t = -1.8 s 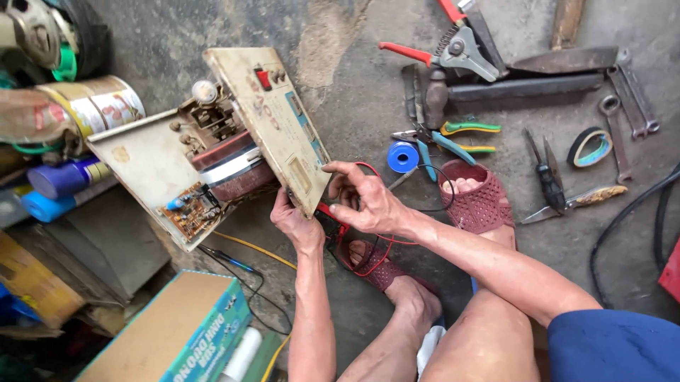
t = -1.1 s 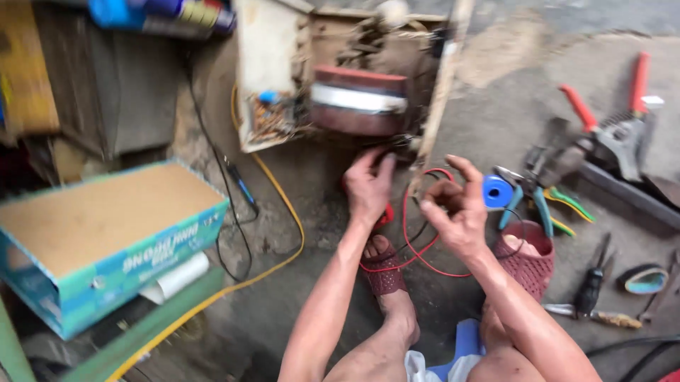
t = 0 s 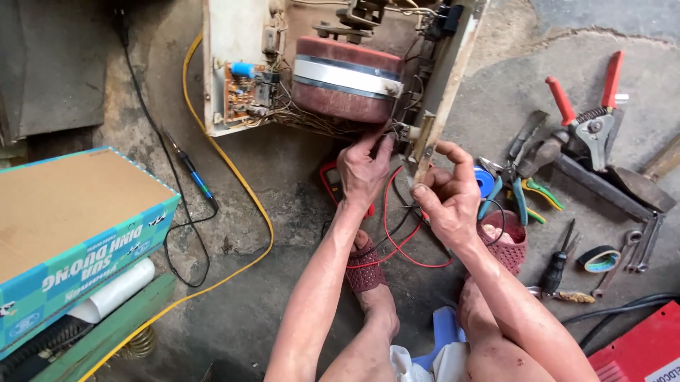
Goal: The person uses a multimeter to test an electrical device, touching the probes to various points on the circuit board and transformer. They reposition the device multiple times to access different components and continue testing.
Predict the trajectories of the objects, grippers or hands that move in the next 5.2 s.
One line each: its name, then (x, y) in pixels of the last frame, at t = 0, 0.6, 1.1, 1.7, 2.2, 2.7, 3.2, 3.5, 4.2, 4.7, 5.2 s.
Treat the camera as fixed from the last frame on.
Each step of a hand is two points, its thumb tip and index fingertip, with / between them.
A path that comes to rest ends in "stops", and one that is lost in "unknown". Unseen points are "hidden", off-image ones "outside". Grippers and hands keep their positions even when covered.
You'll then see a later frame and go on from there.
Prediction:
open beige voltage stabilizer with copper coil: (345, 72) (343, 72) (417, 77) (405, 73) (404, 70) (401, 60) (386, 63) (392, 63) (396, 61) (394, 61) (389, 57)
left hand: (387, 140)/(388, 126) (395, 141)/(395, 131) (420, 185)/(419, 181) (407, 186)/(401, 183) (411, 186)/(405, 181) (433, 183)/(428, 185) (419, 183)/(402, 188) (417, 185)/(400, 183) (420, 185)/(407, 196) (427, 184)/(416, 195) (425, 183)/(415, 192)
right hand: (417, 186)/(441, 143) (405, 205)/(437, 148) (452, 176)/(464, 144) (457, 170)/(468, 139) (451, 166)/(450, 145) (472, 155)/(482, 125) (491, 80)/(494, 62) (471, 17)/outside (463, 8)/outside (463, 22)/outside (473, 15)/outside

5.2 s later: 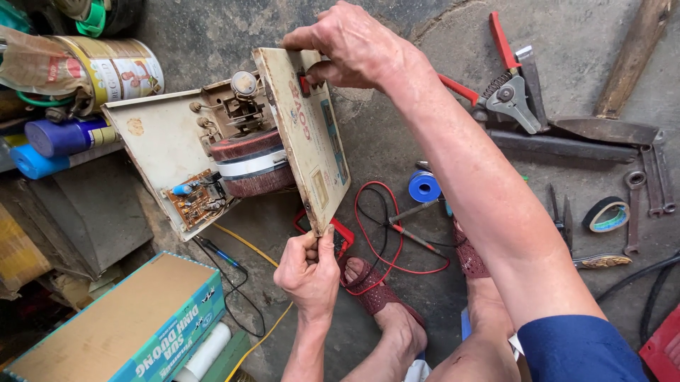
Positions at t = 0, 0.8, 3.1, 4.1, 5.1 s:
open beige voltage stabilizer with copper coil: (244, 152) (236, 154) (294, 123) (253, 168) (257, 163)
left hand: (327, 229)/(320, 240) (332, 230)/(318, 234) (286, 235)/(280, 228) (320, 241)/(301, 232) (318, 229)/(318, 234)
right hand: (315, 72)/(283, 45) (353, 74)/(359, 55) (420, 32)/(419, 41) (308, 127)/(305, 98) (334, 234)/(326, 218)

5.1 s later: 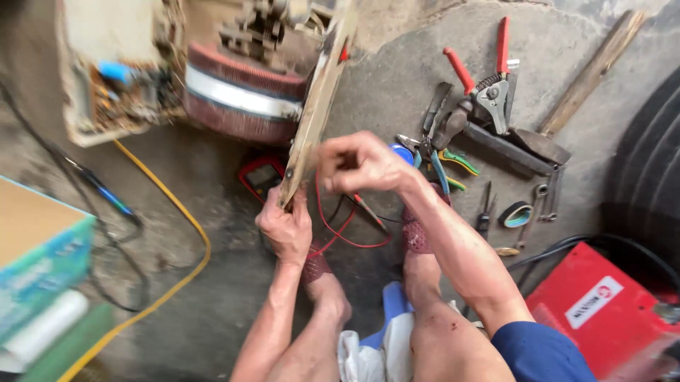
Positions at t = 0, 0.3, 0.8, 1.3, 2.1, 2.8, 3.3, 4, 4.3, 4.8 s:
open beige voltage stabilizer with copper coil: (242, 85) (229, 77) (215, 78) (246, 83) (241, 93) (240, 83) (214, 77) (232, 82) (244, 85) (236, 91)
left hand: (298, 185)/(295, 191) (303, 182)/(299, 188) (300, 187)/(295, 199) (307, 186)/(303, 185) (290, 192)/(282, 191) (303, 183)/(301, 183) (302, 184)/(294, 184) (314, 182)/(312, 183) (307, 184)/(303, 185) (291, 189)/(289, 189)
right hand: (327, 192)/(321, 172) (321, 191)/(331, 188) (332, 188)/(322, 176) (345, 180)/(355, 181) (365, 179)/(367, 178) (336, 187)/(327, 183) (343, 189)/(333, 181) (351, 161)/(347, 166) (334, 176)/(330, 156) (332, 206)/(349, 163)

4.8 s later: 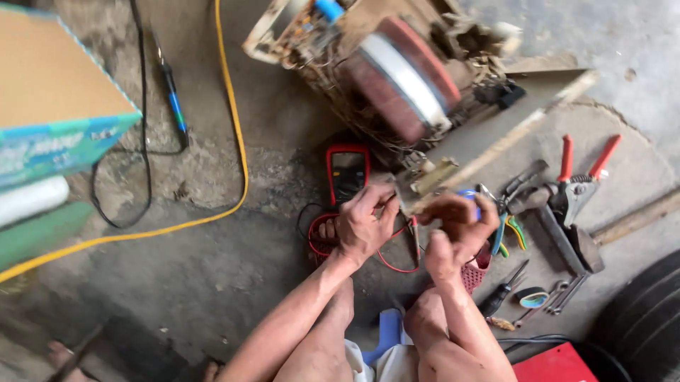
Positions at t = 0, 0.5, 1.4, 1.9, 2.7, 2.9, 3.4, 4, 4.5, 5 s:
left hand: (396, 195)/(397, 194) (384, 169)/(390, 165) (409, 165)/(410, 159) (387, 168)/(383, 168) (403, 159)/(405, 153) (408, 157)/(410, 150) (405, 156)/(411, 146) (407, 154)/(415, 152) (346, 147)/(344, 142) (329, 153)/(321, 152)
right hand: (425, 228)/(468, 197) (426, 220)/(446, 206) (449, 248)/(456, 248) (484, 284)/(485, 285) (469, 280)/(469, 285) (467, 278)/(466, 281) (463, 273)/(464, 279) (472, 265)/(469, 271) (489, 271)/(488, 273) (496, 273)/(494, 274)

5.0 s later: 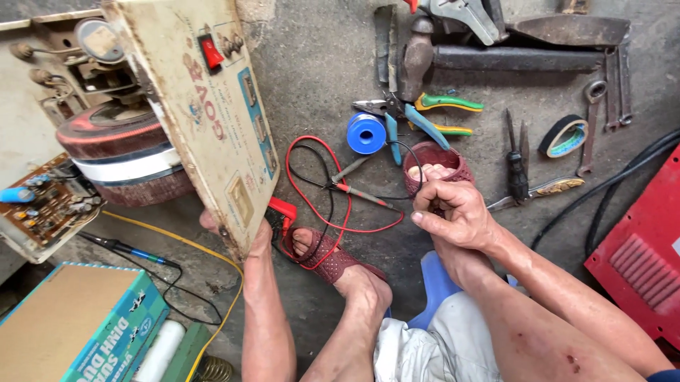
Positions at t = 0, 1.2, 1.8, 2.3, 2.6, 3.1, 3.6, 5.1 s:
red multimeter with test leads: (276, 216) (276, 216) (238, 234) (220, 257) stops
left hand: (242, 195)/(240, 197) (245, 227)/(204, 229) (236, 242)/(197, 256) (200, 236)/(192, 224) (216, 228)/(196, 210) (151, 241)/(111, 224) (143, 238)/(92, 230) (141, 244)/(91, 240)
right hand: (408, 213)/(412, 211) (417, 206)/(420, 210) (408, 203)/(414, 208) (396, 210)/(402, 218) (395, 209)/(402, 216) (397, 205)/(403, 212) stops

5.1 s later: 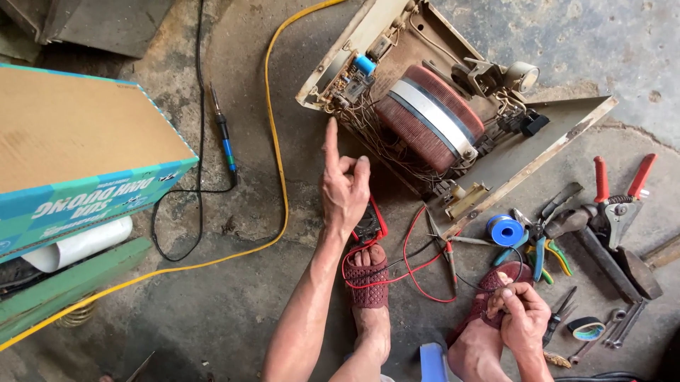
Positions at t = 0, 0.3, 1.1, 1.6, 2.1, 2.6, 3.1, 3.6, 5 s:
left hand: (359, 161)/(329, 123) (357, 158)/(332, 123) (375, 163)/(350, 121) (370, 161)/(345, 124) (368, 161)/(346, 117) (359, 158)/(329, 118) (357, 157)/(334, 116) (347, 148)/(331, 118) (345, 138)/(338, 115)
right hand: (505, 291)/(504, 298) (505, 291)/(504, 298) (505, 291)/(504, 298) (505, 292)/(505, 299) (506, 292)/(504, 299) (505, 291)/(504, 298) (505, 292)/(505, 298) (416, 322)/(400, 280) (397, 308)/(384, 280)

